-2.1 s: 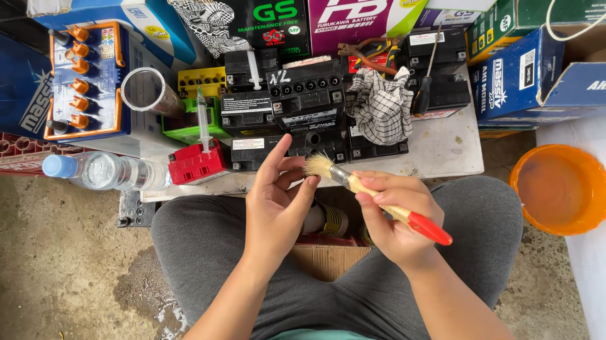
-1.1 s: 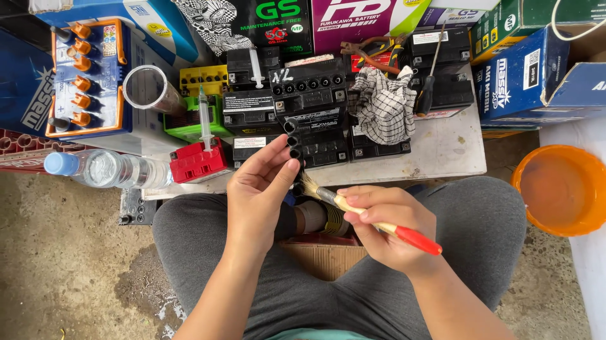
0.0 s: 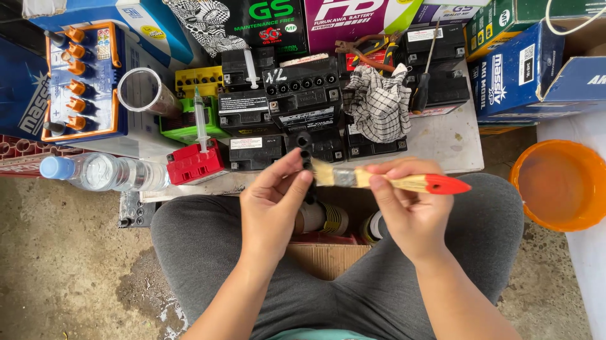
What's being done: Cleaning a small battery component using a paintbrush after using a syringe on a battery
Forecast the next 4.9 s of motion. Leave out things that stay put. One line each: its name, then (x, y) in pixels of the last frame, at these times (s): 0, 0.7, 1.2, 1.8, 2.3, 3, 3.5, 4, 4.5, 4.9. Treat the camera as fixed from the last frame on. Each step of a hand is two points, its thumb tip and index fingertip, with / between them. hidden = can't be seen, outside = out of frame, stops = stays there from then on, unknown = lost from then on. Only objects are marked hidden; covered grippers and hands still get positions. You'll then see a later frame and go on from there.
wooden paintbrush with red tip: (386, 180) (375, 181) (379, 175) (376, 177) (395, 167) (387, 174) (390, 172) (395, 170) (400, 167) (416, 166)
black battery cap strip: (307, 166) (299, 165) (306, 166) (308, 167) (319, 176) (315, 171) (315, 170) (318, 171) (321, 175) (333, 180)
left hand: (308, 175)/(295, 151) (300, 173)/(286, 149) (306, 176)/(293, 153) (309, 175)/(297, 154) (322, 186)/(311, 164) (313, 183)/(304, 160) (315, 183)/(305, 160) (317, 183)/(307, 160) (320, 186)/(311, 161) (333, 197)/(324, 174)
right hand: (375, 178)/(396, 180) (367, 178)/(382, 176) (372, 171)/(385, 169) (365, 174)/(378, 169) (391, 160)/(403, 158) (377, 169)/(392, 167) (379, 167)/(395, 167) (385, 166)/(399, 165) (393, 161)/(407, 161) (413, 159)/(427, 160)

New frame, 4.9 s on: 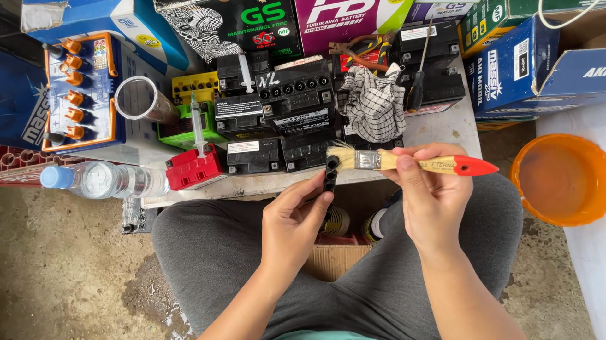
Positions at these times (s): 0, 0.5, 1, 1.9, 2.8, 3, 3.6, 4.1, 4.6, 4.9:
wooden paintbrush with red tip: (411, 162) (410, 163) (399, 166) (419, 156) (416, 159) (409, 161) (413, 159) (406, 167) (402, 165) (396, 170)
black battery cap strip: (329, 179) (329, 176) (319, 169) (336, 176) (337, 176) (326, 171) (336, 176) (326, 170) (320, 168) (313, 165)
left hand: (329, 196)/(320, 174) (329, 191)/(321, 168) (316, 179)/(309, 155) (335, 191)/(328, 167) (336, 192)/(331, 167) (325, 187)/(317, 162) (334, 195)/(327, 171) (324, 183)/(317, 159) (320, 182)/(310, 158) (313, 178)/(301, 154)
right hand: (407, 156)/(422, 157) (399, 156)/(414, 157) (387, 159)/(402, 160) (419, 150)/(432, 152) (411, 152)/(424, 155) (401, 154)/(415, 153) (410, 153)/(422, 153) (400, 159)/(414, 159) (402, 158)/(415, 158) (389, 166)/(404, 164)

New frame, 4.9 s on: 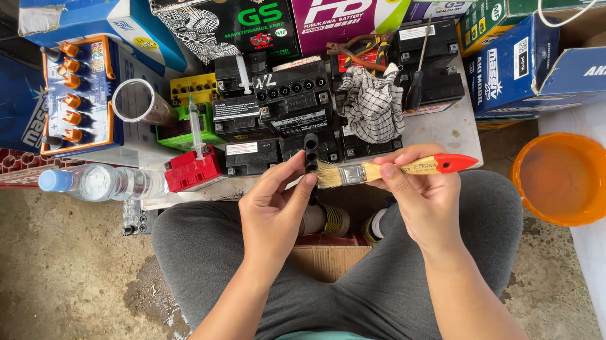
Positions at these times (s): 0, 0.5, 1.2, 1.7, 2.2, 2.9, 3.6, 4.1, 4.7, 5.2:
wooden paintbrush with red tip: (394, 169) (401, 171) (388, 177) (391, 174) (410, 166) (414, 164) (415, 164) (418, 165) (403, 170) (388, 178)
black battery cap strip: (312, 165) (318, 168) (308, 163) (310, 167) (326, 180) (329, 181) (328, 179) (335, 176) (323, 169) (313, 166)
left hand: (311, 178)/(299, 154) (318, 182)/(307, 159) (307, 175)/(295, 151) (309, 179)/(298, 156) (326, 197)/(315, 173) (329, 197)/(319, 174) (329, 195)/(320, 172) (334, 192)/(324, 169) (321, 181)/(311, 156) (312, 178)/(302, 153)
right hand: (388, 165)/(402, 164) (392, 165)/(405, 163) (378, 172)/(394, 169) (380, 170)/(395, 168) (403, 158)/(417, 158) (409, 158)/(422, 158) (409, 157)/(422, 158) (411, 158)/(423, 159) (388, 165)/(402, 164) (377, 173)/(391, 171)

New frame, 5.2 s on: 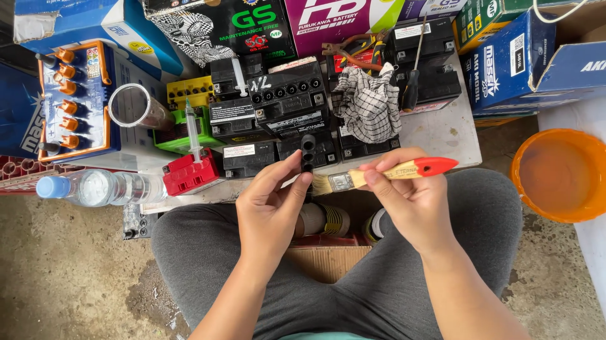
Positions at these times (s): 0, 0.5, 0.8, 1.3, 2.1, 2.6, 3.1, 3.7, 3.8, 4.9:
wooden paintbrush with red tip: (383, 176) (416, 157) (387, 171) (408, 162) (412, 162) (405, 168) (400, 168) (416, 163) (418, 161) (413, 161)
black battery cap strip: (308, 165) (332, 176) (310, 164) (320, 170) (324, 175) (324, 175) (318, 170) (330, 174) (333, 175) (330, 170)
left hand: (307, 177)/(296, 153) (330, 193)/(322, 170) (309, 175)/(299, 152) (319, 185)/(309, 160) (322, 189)/(313, 165) (323, 189)/(314, 164) (316, 183)/(308, 159) (329, 190)/(321, 165) stops
right hand: (371, 171)/(386, 169) (419, 151)/(430, 153) (375, 166)/(389, 164) (401, 155)/(412, 155) (404, 154)/(416, 155) (389, 161)/(404, 161) (388, 162)/(403, 162) (406, 156)/(419, 157) (411, 154)/(424, 155) (401, 153)/(414, 153)

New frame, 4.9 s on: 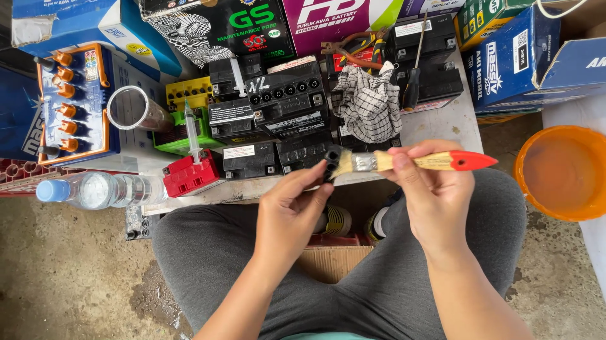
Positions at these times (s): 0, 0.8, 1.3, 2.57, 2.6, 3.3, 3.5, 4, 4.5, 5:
wooden paintbrush with red tip: (413, 161) (416, 163) (409, 164) (404, 178) (403, 182) (381, 190) (389, 184) (392, 193) (379, 208) (366, 222)
black battery cap strip: (329, 172) (327, 177) (328, 183) (322, 169) (321, 169) (314, 178) (316, 172) (304, 171) (283, 165) (271, 162)
left hand: (329, 189)/(322, 165) (330, 192)/(323, 162) (321, 181)/(322, 161) (324, 181)/(318, 153) (323, 180)/(316, 153) (317, 185)/(308, 157) (316, 183)/(307, 154) (298, 175)/(293, 150) (281, 173)/(270, 153) (275, 173)/(253, 157)
right hand: (401, 153)/(414, 153) (402, 160)/(418, 157) (400, 163)/(416, 160) (390, 174)/(403, 178) (390, 178)/(405, 182) (358, 181)/(378, 191) (365, 173)/(381, 185) (370, 184)/(387, 194) (356, 202)/(374, 211) (349, 223)/(366, 225)

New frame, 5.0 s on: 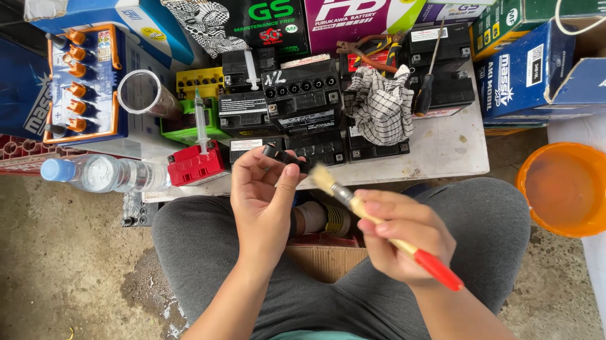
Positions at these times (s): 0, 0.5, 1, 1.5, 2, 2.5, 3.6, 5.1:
wooden paintbrush with red tip: (383, 226) (384, 220) (398, 182) (413, 156) (343, 48) (403, 46) (342, 47) (390, 48)
black battery cap strip: (287, 159) (292, 158) (307, 165) (302, 153) (252, 67) (243, 77) (255, 76) (269, 68)
left hand: (291, 170)/(269, 153) (292, 170)/(276, 146) (299, 165)/(299, 137) (289, 153)/(290, 125) (247, 65)/(254, 39) (238, 80)/(234, 48) (249, 81)/(257, 59) (266, 71)/(270, 50)
right hand: (365, 225)/(382, 228) (367, 218)/(383, 222) (384, 177)/(399, 180) (396, 151)/(411, 151) (317, 47)/(327, 42) (383, 32)/(403, 32) (321, 42)/(331, 40) (378, 34)/(391, 32)

